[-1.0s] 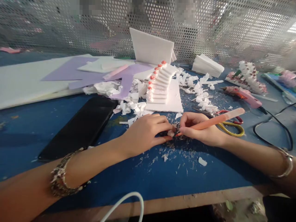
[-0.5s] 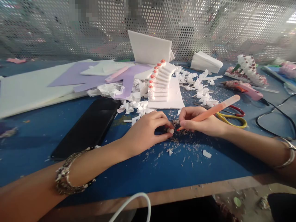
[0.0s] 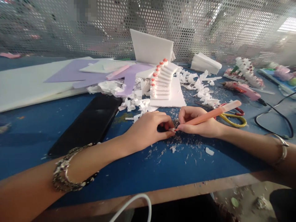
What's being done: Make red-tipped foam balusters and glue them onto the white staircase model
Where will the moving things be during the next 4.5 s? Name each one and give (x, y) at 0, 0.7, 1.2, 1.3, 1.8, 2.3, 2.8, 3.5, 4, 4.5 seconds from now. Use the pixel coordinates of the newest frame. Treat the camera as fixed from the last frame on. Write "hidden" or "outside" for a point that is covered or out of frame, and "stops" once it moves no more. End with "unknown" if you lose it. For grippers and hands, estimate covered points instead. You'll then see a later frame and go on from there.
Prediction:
orange-red marker pen: (209, 115) (211, 117) (213, 117) (212, 119) (213, 117) (212, 118) (210, 117) (213, 117) (215, 118) (216, 116)

